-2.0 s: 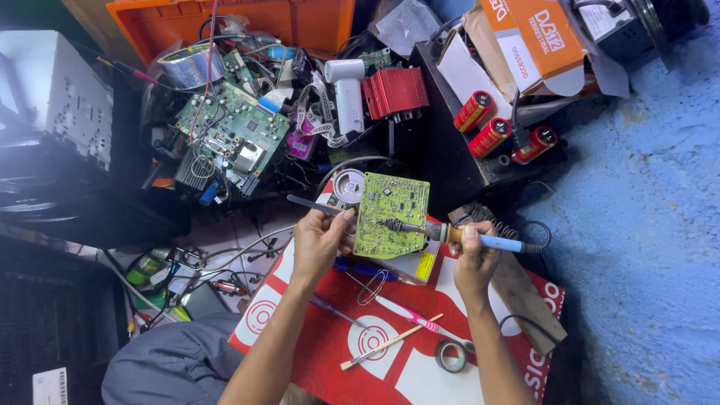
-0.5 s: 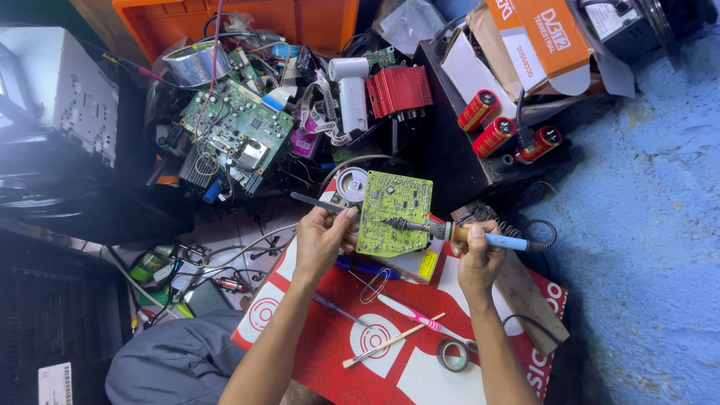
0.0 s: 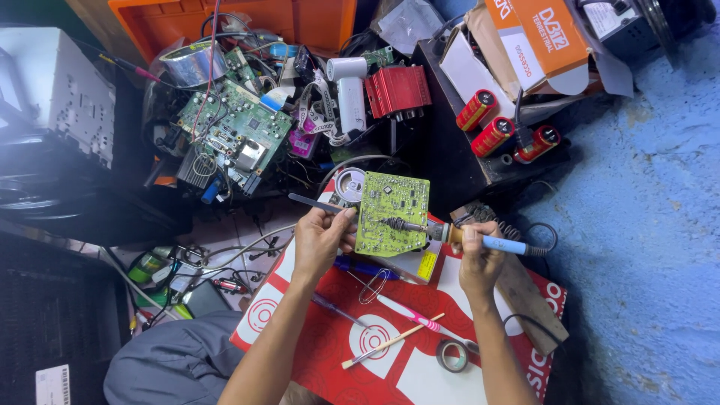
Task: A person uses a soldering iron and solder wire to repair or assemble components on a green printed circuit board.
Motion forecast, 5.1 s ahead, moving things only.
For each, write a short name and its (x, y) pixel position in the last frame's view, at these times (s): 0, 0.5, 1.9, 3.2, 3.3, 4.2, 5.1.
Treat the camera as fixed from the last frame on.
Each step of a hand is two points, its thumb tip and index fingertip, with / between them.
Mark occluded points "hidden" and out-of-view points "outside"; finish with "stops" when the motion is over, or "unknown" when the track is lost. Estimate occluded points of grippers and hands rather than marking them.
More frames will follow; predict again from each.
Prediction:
soldering iron with blue and orange handle: (454, 234) (436, 276) (431, 286) (438, 272) (453, 272) (428, 215) (443, 218)
yellow-green circuit board: (393, 215) (395, 213) (395, 213) (400, 211) (398, 211) (397, 212) (410, 207)
metal tweezers: (321, 205) (322, 206) (322, 206) (323, 208) (322, 208) (327, 209) (335, 219)
right hand: (469, 228)/(463, 233) (442, 284)/(445, 288) (431, 297)/(437, 295) (449, 284)/(452, 281) (463, 284)/(464, 282) (386, 260)/(411, 229) (406, 247)/(426, 231)

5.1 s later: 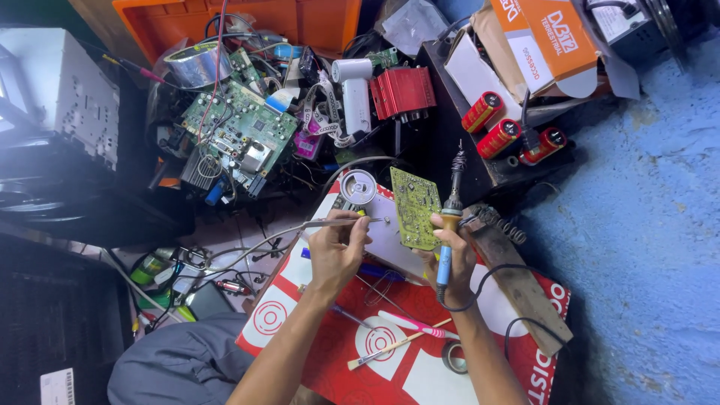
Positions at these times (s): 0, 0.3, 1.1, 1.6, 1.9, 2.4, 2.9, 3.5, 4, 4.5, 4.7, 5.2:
soldering iron with blue and orange handle: (451, 220) (449, 227) (451, 226) (451, 226) (452, 227) (451, 227) (449, 227) (436, 234) (428, 239) (428, 242) (427, 246) (437, 237)
yellow-green circuit board: (417, 209) (410, 214) (410, 211) (410, 212) (410, 210) (410, 211) (410, 212) (404, 213) stops
metal tweezers: (342, 222) (363, 244) (369, 267) (370, 268) (374, 268) (376, 264) (378, 259) (348, 229) (330, 213) stops
left hand: (366, 218)/(363, 219) (385, 234)/(383, 229) (399, 246)/(397, 238) (399, 246)/(398, 238) (402, 247)/(400, 240) (404, 241)/(402, 236) (402, 237)/(402, 235) (375, 223)/(377, 223) (360, 214)/(361, 215) stops
right hand: (414, 250)/(434, 233) (426, 242)/(432, 240) (431, 240)/(434, 237) (430, 241)/(433, 238) (430, 241)/(434, 238) (429, 240)/(434, 237) (427, 244)/(432, 238) (410, 249)/(418, 243) (406, 259)/(414, 251) (406, 254)/(411, 252) (401, 255)/(412, 254) (415, 256)/(422, 248)

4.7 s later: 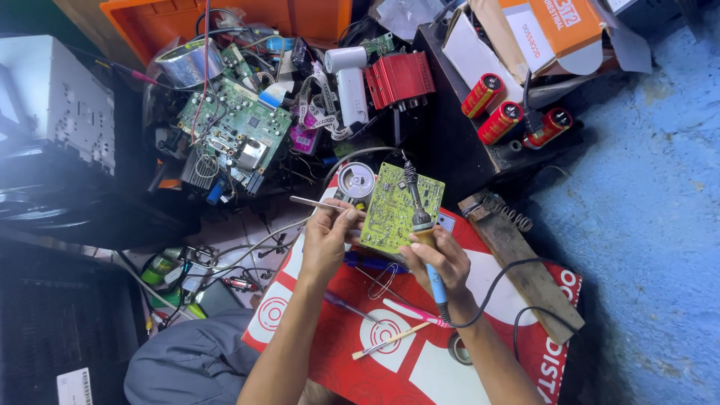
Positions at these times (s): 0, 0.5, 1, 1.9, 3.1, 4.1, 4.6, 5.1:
soldering iron with blue and orange handle: (424, 237) (435, 228) (477, 214) (479, 214) (480, 204) (471, 220) stops
right hand: (399, 248)/(409, 246) (413, 248)/(420, 240) (482, 228)/(485, 217) (504, 203)/(485, 208) (504, 203)/(491, 200) (495, 209)/(483, 221) stops

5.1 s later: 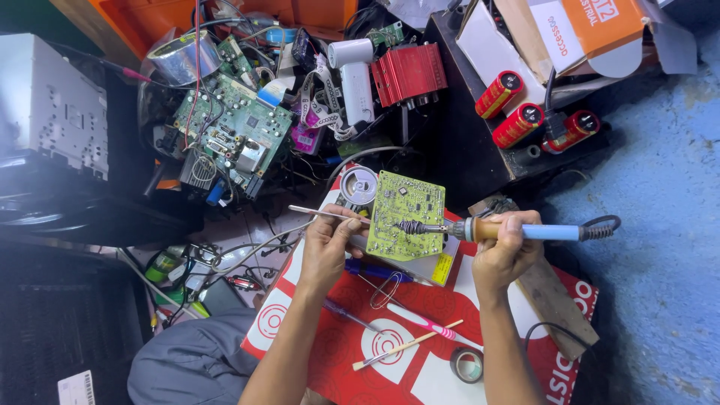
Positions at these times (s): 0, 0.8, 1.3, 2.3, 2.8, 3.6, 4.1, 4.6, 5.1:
soldering iron with blue and orange handle: (484, 230) (478, 232) (470, 240) (470, 235) (473, 228) stops
right hand: (510, 219)/(496, 231) (503, 217)/(492, 230) (490, 227)/(483, 234) (490, 220)/(488, 234) (494, 213)/(489, 232) (493, 208)/(485, 218) stops

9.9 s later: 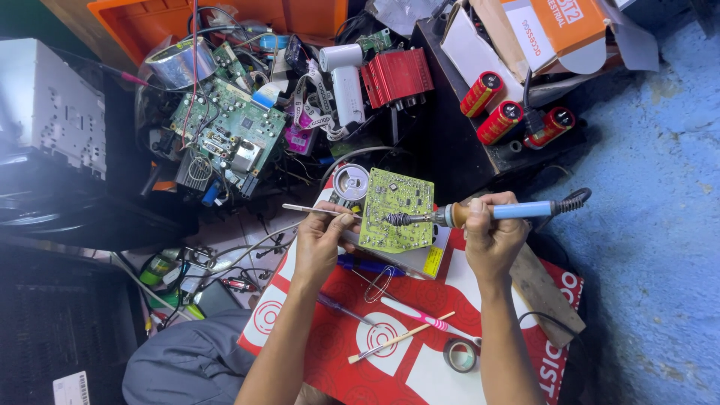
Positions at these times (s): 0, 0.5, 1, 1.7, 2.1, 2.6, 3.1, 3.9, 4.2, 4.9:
soldering iron with blue and orange handle: (460, 215) (461, 214) (460, 214) (461, 215) (460, 213) (461, 214) (462, 215) (460, 217) (456, 250) (458, 239)
right hand: (478, 200)/(474, 210) (478, 200)/(472, 209) (478, 201)/(472, 209) (477, 199)/(473, 209) (477, 199)/(471, 208) (478, 199)/(472, 208) (478, 200)/(472, 209) (476, 205)/(471, 211) (465, 253)/(466, 248) (475, 226)/(477, 237)

